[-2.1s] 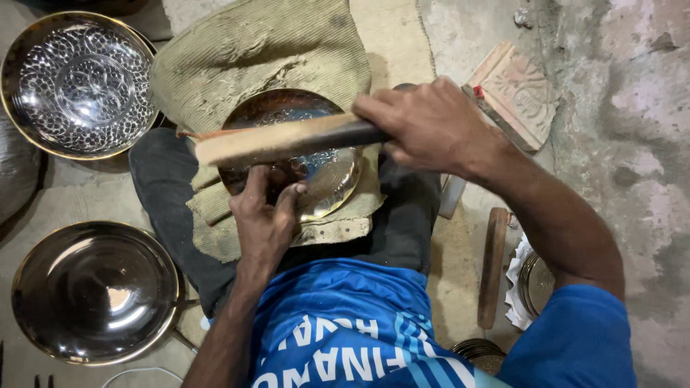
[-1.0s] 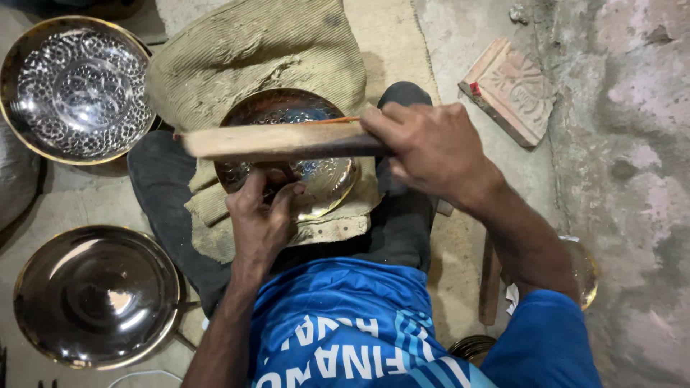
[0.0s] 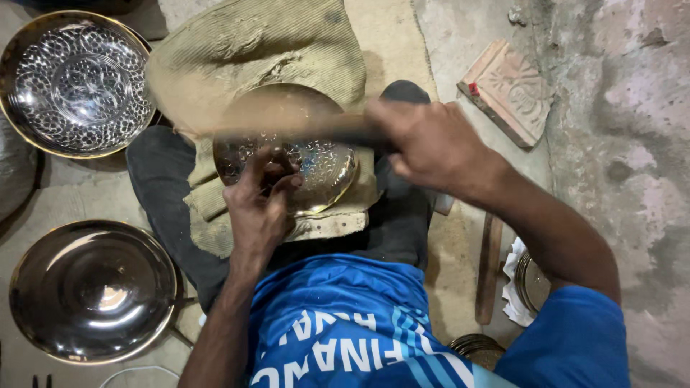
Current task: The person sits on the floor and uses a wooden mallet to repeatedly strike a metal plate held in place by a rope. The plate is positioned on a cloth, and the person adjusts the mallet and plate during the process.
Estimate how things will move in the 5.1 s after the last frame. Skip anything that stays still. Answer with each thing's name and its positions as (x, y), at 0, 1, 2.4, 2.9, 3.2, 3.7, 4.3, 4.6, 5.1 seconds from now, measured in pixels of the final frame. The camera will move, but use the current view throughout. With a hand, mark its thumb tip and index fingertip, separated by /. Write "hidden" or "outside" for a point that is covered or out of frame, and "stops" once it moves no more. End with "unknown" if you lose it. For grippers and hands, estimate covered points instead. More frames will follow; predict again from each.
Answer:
long wooden mallet: (315, 122) (309, 106) (322, 109) (326, 144) (330, 124) (417, 82) (277, 107) (266, 72) (261, 81)
small metal punch: (274, 170) (277, 162) (284, 162) (281, 160) (280, 159) (250, 129) (255, 147) (253, 143) (249, 147)
left hand: (281, 184)/(282, 150) (284, 173)/(284, 141) (286, 172)/(293, 141) (294, 171)/(298, 157) (285, 171)/(288, 137) (276, 143)/(258, 121) (276, 145)/(252, 133) stops
right hand: (390, 154)/(374, 114) (373, 173)/(369, 120) (383, 177)/(378, 128) (383, 182)/(375, 137) (388, 180)/(383, 131) (400, 168)/(422, 142) (346, 98)/(328, 65) (308, 70)/(282, 42) (285, 75)/(285, 40)

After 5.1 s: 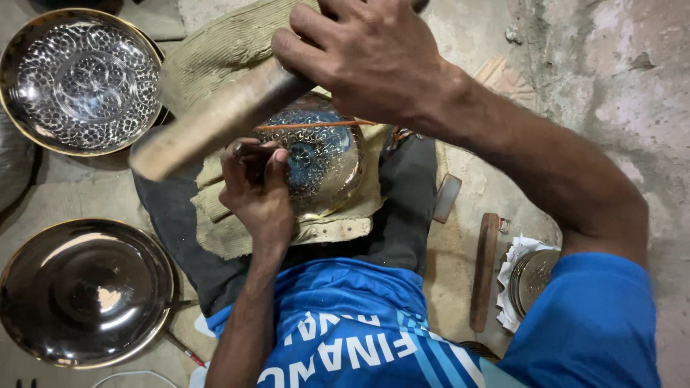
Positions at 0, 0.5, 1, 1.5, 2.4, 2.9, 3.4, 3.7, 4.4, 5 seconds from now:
long wooden mallet: (272, 86) (274, 91) (279, 99) (259, 113) (298, 84) (323, 87) (347, 40) (335, 34) (300, 63) (296, 76)
small metal punch: (254, 150) (257, 149) hidden hidden (275, 135) (280, 141) (276, 128) (278, 128) stops
left hand: (282, 150)/(258, 141) (282, 149)/(262, 142) (281, 150)/(263, 141) (281, 152)/(266, 147) (292, 145)/(279, 123) (293, 146)/(287, 127) (279, 142)/(282, 115) (285, 143)/(279, 114) (292, 141)/(283, 110) (282, 145)/(285, 111)
right hand: (295, 81)/(297, 48) (286, 93)/(285, 51) (296, 81)/(283, 62) (299, 85)/(284, 66) (352, 68)/(330, 42) (373, 71)/(347, 49) (355, 72)/(339, 41) (360, 69)/(344, 36) (368, 68)/(352, 35) (369, 70)/(355, 47)

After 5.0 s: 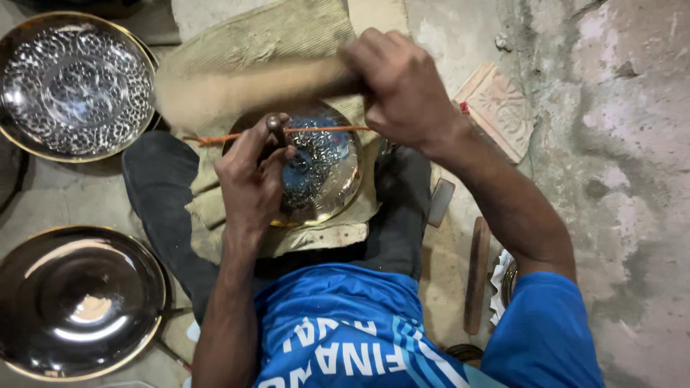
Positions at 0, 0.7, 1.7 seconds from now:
long wooden mallet: (291, 82) (321, 114) (403, 75)
small metal punch: (278, 133) hidden (307, 126)
left hand: (277, 150)/(280, 117) (283, 141)/(284, 124) (292, 144)/(309, 112)
right hand: (363, 77)/(350, 54) (381, 113)/(380, 86) (400, 131)/(391, 109)

